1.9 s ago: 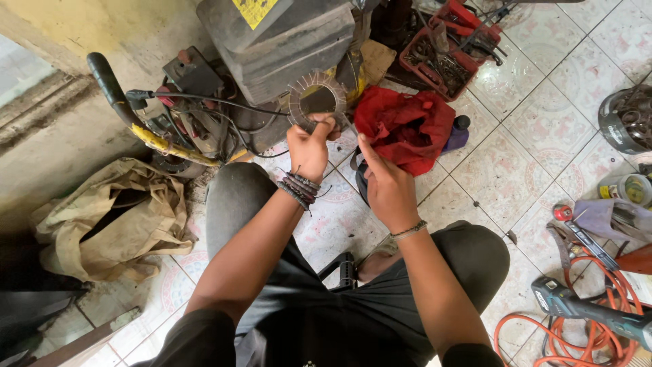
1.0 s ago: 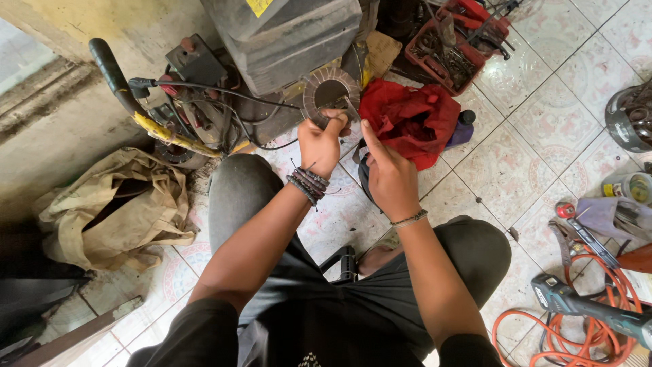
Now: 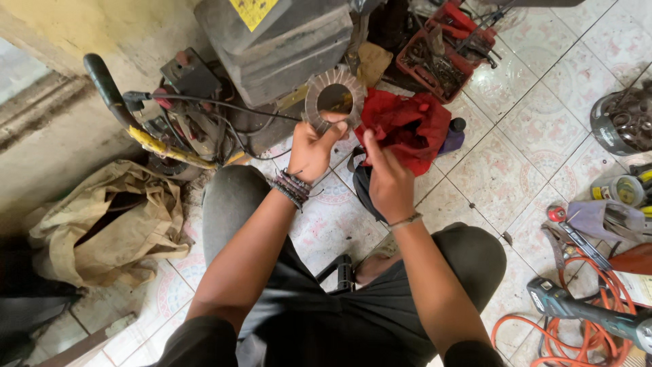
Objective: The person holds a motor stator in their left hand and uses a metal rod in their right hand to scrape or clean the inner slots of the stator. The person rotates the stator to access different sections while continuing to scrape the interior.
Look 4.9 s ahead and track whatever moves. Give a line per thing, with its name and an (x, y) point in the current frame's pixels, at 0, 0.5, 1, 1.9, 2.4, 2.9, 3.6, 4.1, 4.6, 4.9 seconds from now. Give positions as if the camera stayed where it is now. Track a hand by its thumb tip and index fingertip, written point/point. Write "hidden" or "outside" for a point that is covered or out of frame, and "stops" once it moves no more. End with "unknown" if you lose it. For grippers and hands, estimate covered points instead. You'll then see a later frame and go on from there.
slotted metal ring plate: (335, 101) (334, 119) (342, 170) (361, 94) (365, 66) (358, 75) (361, 77) (364, 79) (363, 82) (359, 78)
thin flat metal blade: (363, 126) (345, 136) (355, 176) (425, 103) (407, 106) (392, 100) (388, 96) (387, 99) stops
left hand: (345, 126)/(349, 117) (344, 137)/(345, 138) (347, 184)/(348, 186) (361, 117)/(364, 112) (376, 91)/(379, 85) (371, 98)/(374, 92) (372, 101)/(376, 93) (373, 103)/(377, 97) (373, 103)/(380, 98) (370, 100)/(375, 95)
right hand: (376, 158)/(368, 133) (361, 169)/(349, 143) (359, 209)/(356, 179) (427, 131)/(420, 110) (413, 141)/(417, 103) (404, 147)/(395, 109) (401, 143)/(392, 104) (400, 145)/(392, 106) (402, 149)/(391, 110) (401, 151)/(390, 112)

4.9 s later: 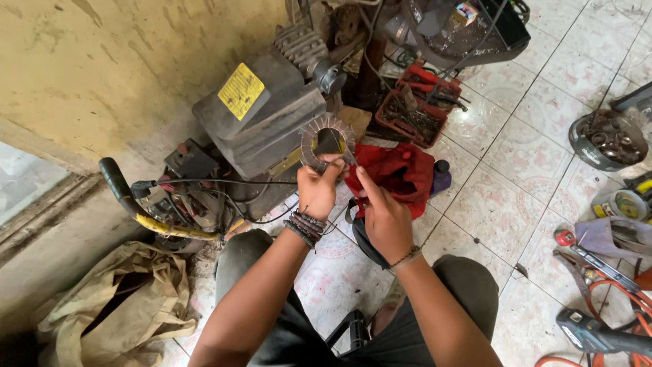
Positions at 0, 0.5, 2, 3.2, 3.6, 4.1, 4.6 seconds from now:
slotted metal ring plate: (328, 144) (327, 144) (339, 151) (315, 138) (303, 128) (330, 147) (325, 138)
thin flat metal blade: (354, 161) (352, 162) (355, 156) (350, 167) (370, 158) (353, 162) (370, 149)
left hand: (341, 160)/(345, 155) (340, 162)/(344, 157) (349, 169)/(352, 165) (328, 153)/(334, 148) (317, 150)/(321, 143) (334, 163)/(339, 155) (334, 161)/(338, 156)
right hand: (376, 201)/(358, 169) (374, 200)/(357, 169) (375, 196)/(357, 162) (374, 205)/(355, 176) (388, 194)/(376, 164) (378, 193)/(361, 171) (387, 187)/(375, 158)

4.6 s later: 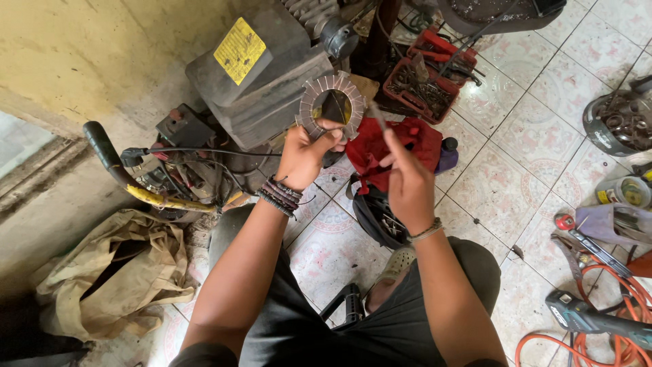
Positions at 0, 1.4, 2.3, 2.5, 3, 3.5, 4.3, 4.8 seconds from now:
slotted metal ring plate: (332, 107) (333, 109) (324, 105) (325, 104) (318, 105) (318, 110) (323, 117) (326, 116)
thin flat metal blade: (381, 122) (375, 133) (364, 138) (364, 137) (360, 138) (355, 133) stops
right hand: (396, 164)/(386, 132) (395, 171)/(381, 140) (386, 177)/(369, 147) (388, 178)/(370, 147) (385, 179)/(366, 150) (377, 173)/(358, 141) stops

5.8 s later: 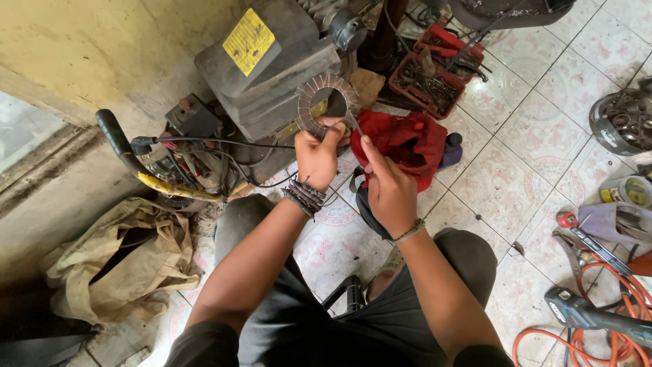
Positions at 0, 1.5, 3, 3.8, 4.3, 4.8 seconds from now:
slotted metal ring plate: (328, 105) (340, 112) (335, 106) (339, 108) (344, 116) (307, 97)
left hand: (342, 126)/(346, 122) (348, 129)/(355, 128) (346, 126)/(350, 122) (351, 129)/(356, 125) (355, 136)/(360, 133) (322, 113)/(328, 109)

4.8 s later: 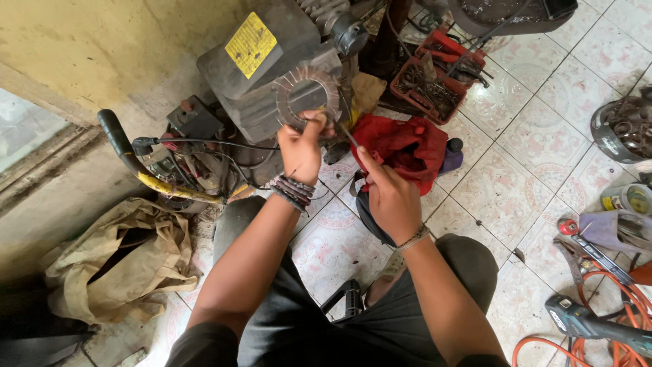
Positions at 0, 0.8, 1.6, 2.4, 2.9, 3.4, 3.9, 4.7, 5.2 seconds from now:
slotted metal ring plate: (308, 100) (342, 108) (333, 103) (342, 107) (336, 103) (327, 99) (333, 107) (315, 97) (327, 101)
thin flat metal blade: (352, 141) (401, 133) (354, 137) (363, 132) (368, 128) (363, 132) stops
left hand: (322, 116)/(328, 112) (346, 130)/(351, 125) (341, 126)/(345, 123) (350, 132)/(355, 127) (348, 125)/(352, 119) (339, 121)/(344, 115) (345, 127)/(348, 123) (329, 117)/(332, 114) (339, 122)/(342, 118)
right hand: (378, 179)/(359, 149) (405, 165)/(405, 138) (378, 170)/(360, 146) (388, 165)/(370, 139) (387, 167)/(375, 137) (386, 172)/(368, 140) (384, 172)/(367, 141) (383, 174)/(364, 145) (386, 171)/(368, 141)

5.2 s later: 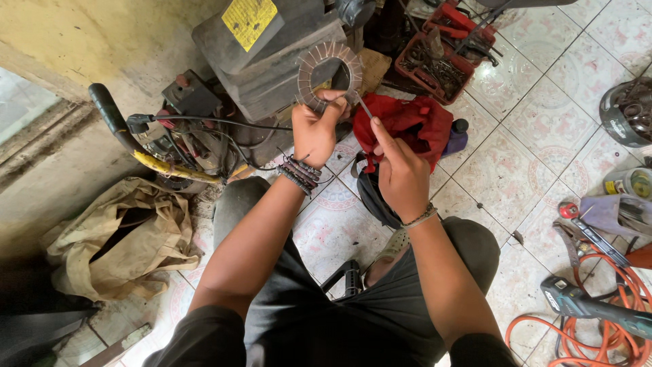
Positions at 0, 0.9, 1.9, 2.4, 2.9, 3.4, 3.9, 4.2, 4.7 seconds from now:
slotted metal ring plate: (330, 76) (319, 73) (291, 76) (326, 107) (299, 90) (320, 94) (322, 94) (315, 84) (325, 85)
thin flat metal blade: (367, 111) (363, 112) (360, 123) (349, 126) (357, 123) (357, 123) (361, 120) stops
left hand: (342, 99)/(346, 95) (334, 95)/(336, 90) (300, 102)/(304, 102) (323, 134)/(329, 132) (304, 117)/(309, 115) (322, 120)/(328, 118) (326, 119)/(332, 117) (323, 113)/(328, 111) (337, 108)/(342, 103)
right hand: (391, 152)/(373, 119) (389, 153)/(371, 122) (394, 159)/(369, 134) (380, 160)/(356, 137) (391, 159)/(367, 133) (387, 158)/(365, 133) (389, 155)/(369, 129) (392, 155)/(371, 129) (383, 156)/(366, 127)

